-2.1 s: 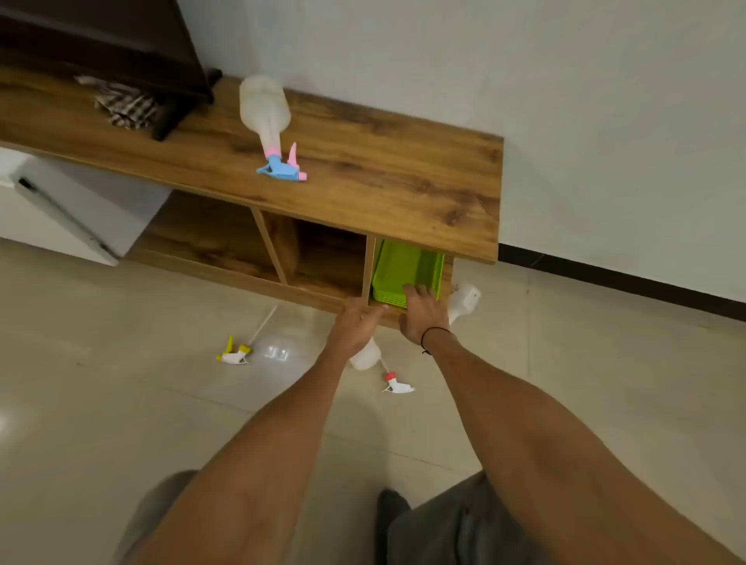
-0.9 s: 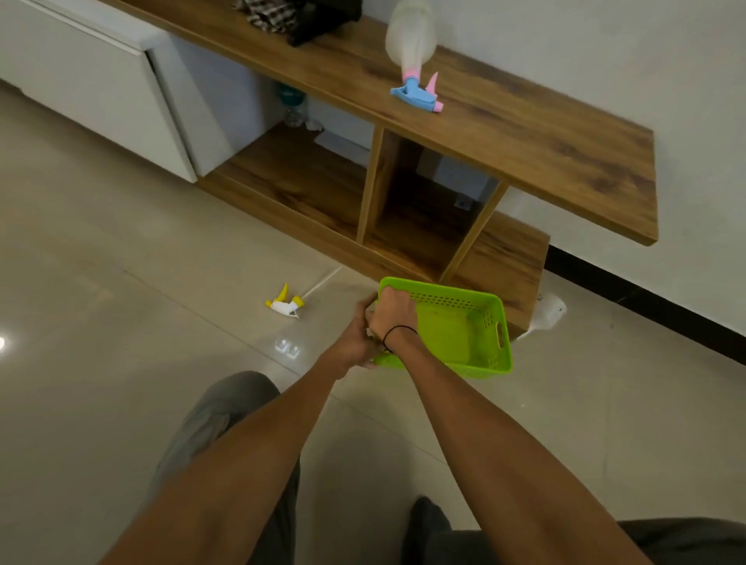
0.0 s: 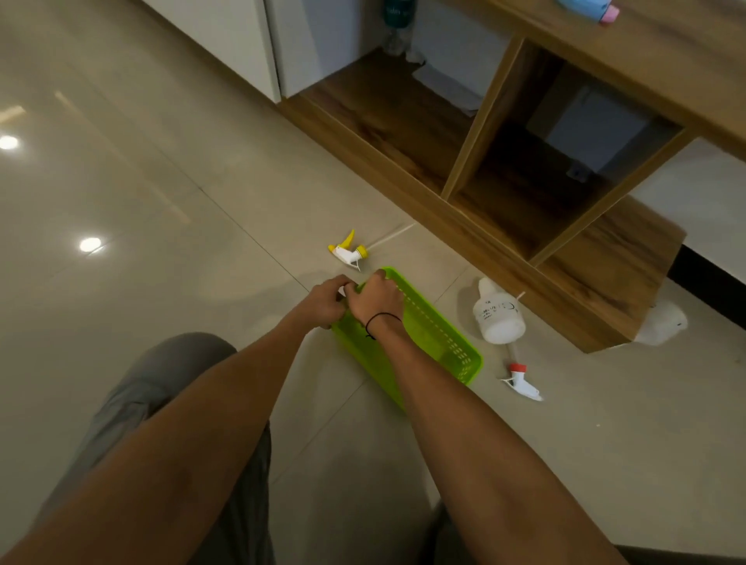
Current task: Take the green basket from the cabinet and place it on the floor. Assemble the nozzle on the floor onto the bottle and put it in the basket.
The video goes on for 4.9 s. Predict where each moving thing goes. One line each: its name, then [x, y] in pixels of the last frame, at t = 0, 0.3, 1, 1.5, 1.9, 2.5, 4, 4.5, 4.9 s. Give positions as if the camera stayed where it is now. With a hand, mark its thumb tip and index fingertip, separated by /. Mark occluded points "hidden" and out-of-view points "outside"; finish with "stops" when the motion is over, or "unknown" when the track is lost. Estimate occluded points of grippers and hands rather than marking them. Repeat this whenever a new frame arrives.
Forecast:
translucent white bottle: [498, 315] [498, 315] [498, 306] [420, 247] [338, 245] [301, 259] [392, 279] [395, 272] [392, 286]
yellow and white spray nozzle: [347, 253] [347, 253] [347, 253] [347, 253] [347, 253] [347, 254] [460, 95] [425, 194] [423, 212]
left hand: [337, 305]/[354, 292] [346, 300]/[353, 283] [397, 286]/[401, 285] [398, 245]/[392, 251] [364, 252]/[336, 247] [313, 264]/[291, 255] [399, 308]/[388, 256] [405, 296]/[393, 248] [390, 313]/[396, 268]
right hand: [349, 284]/[374, 285] [358, 275]/[375, 280] [473, 316]/[504, 292] [397, 258]/[437, 247] [340, 264]/[357, 252] [344, 258]/[350, 241] [448, 110]/[457, 109] [414, 225]/[414, 208] [427, 246]/[421, 220]

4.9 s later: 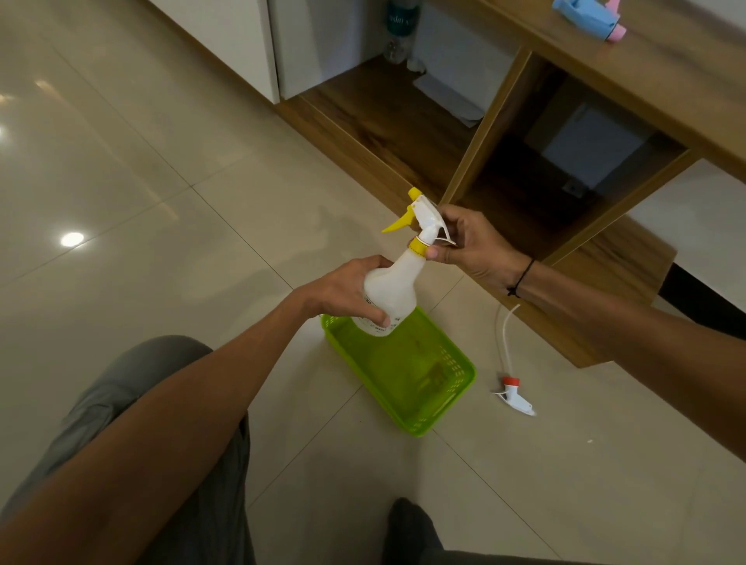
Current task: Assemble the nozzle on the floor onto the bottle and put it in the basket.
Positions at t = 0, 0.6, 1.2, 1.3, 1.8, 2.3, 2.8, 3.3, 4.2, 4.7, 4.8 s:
translucent white bottle: [389, 295] [405, 274] [411, 274] [412, 275] [417, 293] [404, 305] [388, 305] [378, 307] [380, 314] stops
yellow and white spray nozzle: [423, 220] [459, 225] [489, 222] [490, 227] [479, 245] [443, 258] [410, 267] [383, 275] [393, 285] stops
left hand: [387, 322]/[394, 276] [407, 309]/[394, 245] [400, 279]/[399, 268] [401, 308]/[397, 261] [415, 332]/[418, 268] [409, 337]/[403, 281] [390, 340]/[379, 263] [381, 324]/[361, 284] [375, 322]/[351, 282] [379, 240]/[387, 221] [407, 244]/[418, 231]
right hand: [427, 255]/[421, 229] [429, 255]/[436, 236] [456, 248]/[459, 236] [458, 251]/[461, 241] [449, 271]/[455, 258] [417, 285]/[430, 283] [396, 296]/[411, 290] [379, 308]/[390, 284] [418, 336]/[432, 290] [422, 323]/[436, 280] [426, 321]/[440, 280]

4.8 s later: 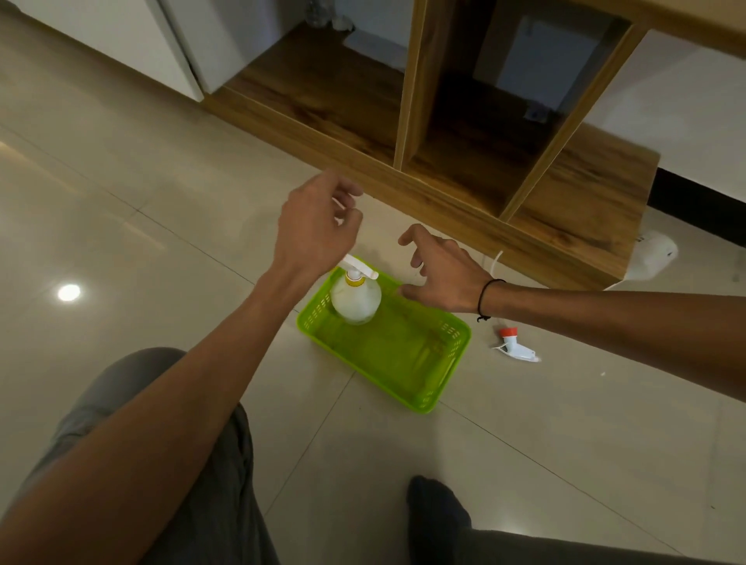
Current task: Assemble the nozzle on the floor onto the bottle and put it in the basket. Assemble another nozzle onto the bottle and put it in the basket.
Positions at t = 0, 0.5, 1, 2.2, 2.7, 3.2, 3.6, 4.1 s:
red and white spray nozzle: [516, 348] [516, 348] [516, 348] [591, 283] [553, 235] [565, 246] [574, 239] [577, 257]
translucent white bottle: [649, 256] [649, 256] [649, 256] [649, 256] [649, 256] [665, 254] [656, 287] [643, 328]
left hand: [351, 214]/[359, 197] [482, 266]/[492, 259] [512, 305]/[524, 300] [592, 290]/[589, 285] [566, 251]/[564, 253] [577, 263]/[580, 267] [585, 257]/[588, 260] [590, 280]/[591, 279]
right hand: [396, 292]/[402, 244] [480, 309]/[494, 278] [539, 341]/[541, 312] [669, 280]/[655, 274] [618, 304]/[599, 267] [637, 273]/[677, 237] [628, 286]/[664, 266] [645, 300]/[674, 322]

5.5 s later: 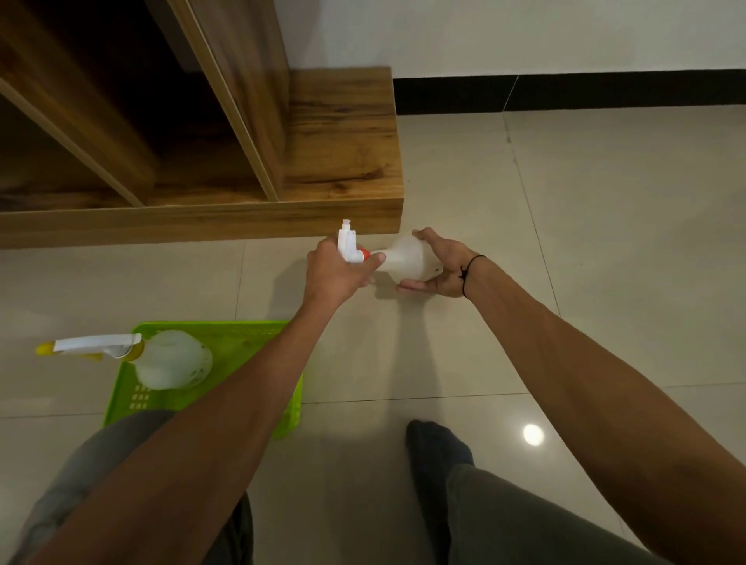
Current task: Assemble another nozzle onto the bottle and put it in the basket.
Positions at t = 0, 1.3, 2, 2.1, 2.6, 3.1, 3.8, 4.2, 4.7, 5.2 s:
red and white spray nozzle: [350, 243] [303, 242] [295, 234] [297, 236] [299, 233] [302, 230] [285, 228] [291, 229] [283, 222] [253, 224]
translucent white bottle: [410, 260] [389, 239] [391, 240] [392, 245] [390, 240] [394, 239] [381, 226] [386, 229] [373, 241] [275, 302]
left hand: [385, 253]/[357, 254] [354, 247]/[342, 237] [343, 232]/[342, 233] [344, 235]/[347, 230] [344, 230]/[349, 222] [346, 230]/[353, 221] [332, 220]/[340, 219] [338, 227]/[343, 218] [331, 229]/[335, 221] [274, 260]/[276, 246]
right hand: [405, 236]/[410, 255] [395, 234]/[394, 246] [408, 205]/[389, 256] [423, 195]/[401, 277] [405, 197]/[398, 234] [406, 192]/[391, 239] [390, 214]/[399, 194] [399, 192]/[397, 212] [379, 199]/[373, 221] [281, 329]/[264, 250]

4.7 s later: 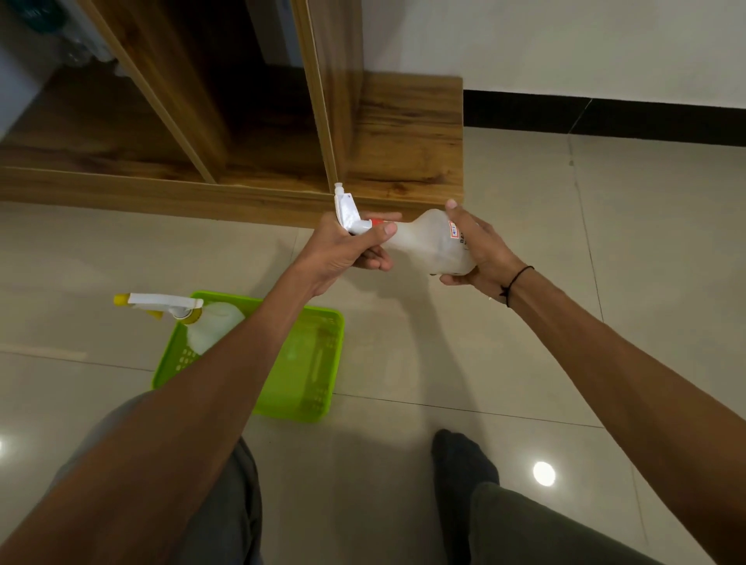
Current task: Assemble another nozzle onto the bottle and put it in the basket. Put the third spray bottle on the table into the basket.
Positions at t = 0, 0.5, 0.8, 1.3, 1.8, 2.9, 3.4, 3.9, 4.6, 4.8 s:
red and white spray nozzle: [351, 212] [327, 210] [256, 236] [236, 286] [247, 311] hidden [226, 291] stops
translucent white bottle: [434, 242] [339, 287] [274, 303] [244, 331] [258, 342] [260, 325] stops
left hand: [395, 225]/[398, 218] [337, 247]/[339, 235] [269, 256]/[260, 263] [232, 273]/[235, 296] [243, 315]/[249, 306] [239, 270]/[222, 242] outside outside outside outside
right hand: [444, 203]/[431, 225] [332, 316]/[325, 237] [269, 338]/[261, 260] [236, 366]/[240, 292] [265, 369]/[259, 303] [278, 323]/[302, 255] [122, 78]/[204, 22] outside outside outside

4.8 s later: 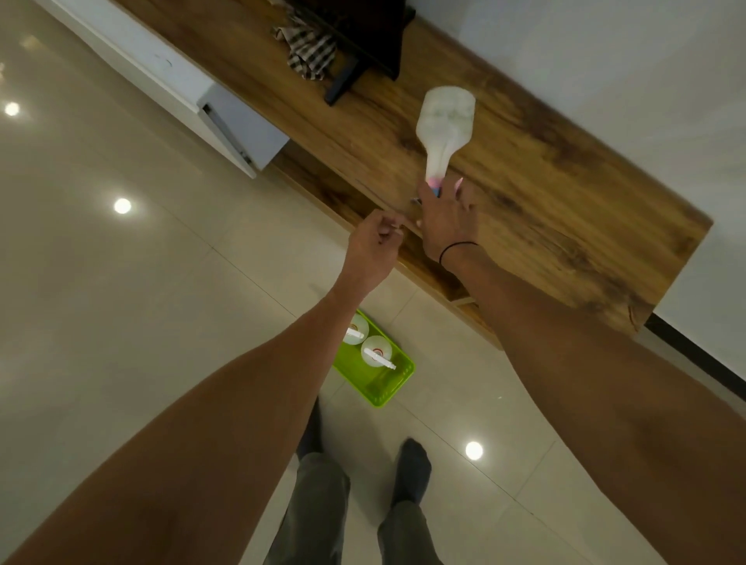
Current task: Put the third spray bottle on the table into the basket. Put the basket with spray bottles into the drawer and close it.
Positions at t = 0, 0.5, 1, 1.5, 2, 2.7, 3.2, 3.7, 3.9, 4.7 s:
green plastic basket: [372, 358] [372, 358] [372, 358] [372, 358] [372, 358] [372, 358] [372, 358] [366, 347] [363, 340] [293, 281]
translucent white bottle: [356, 330] [356, 330] [356, 330] [356, 330] [356, 330] [356, 330] [356, 330] [354, 324] [352, 318] [274, 253]
yellow and white spray nozzle: [353, 333] [353, 333] [353, 333] [353, 333] [353, 333] [353, 333] [353, 333] [348, 313] [346, 304] [258, 243]
red and white spray nozzle: [379, 358] [379, 358] [379, 358] [379, 358] [379, 358] [379, 358] [379, 358] [389, 345] [382, 339] [303, 269]
translucent white bottle: [377, 351] [377, 351] [377, 351] [377, 351] [377, 351] [377, 351] [377, 351] [374, 348] [371, 343] [295, 275]
spray bottle with blue and pink nozzle: [443, 136] [344, 254] [316, 331] [338, 370] [362, 386] [369, 385] [370, 389] [375, 381] [371, 377] [295, 308]
left hand: [395, 232]/[400, 224] [322, 284]/[334, 286] [305, 349]/[325, 352] [336, 366]/[348, 381] [360, 377]/[372, 395] [371, 383]/[377, 390] [345, 374]/[342, 379] [347, 365]/[350, 370] [344, 360]/[348, 363] [261, 292]/[274, 301]
right hand: [427, 222]/[426, 191] [355, 319]/[341, 283] [341, 384]/[321, 335] [354, 393]/[346, 366] [373, 398]/[373, 388] [377, 396]/[379, 385] [388, 358]/[402, 373] [412, 343]/[409, 346] [403, 344]/[398, 344] [328, 264]/[330, 271]

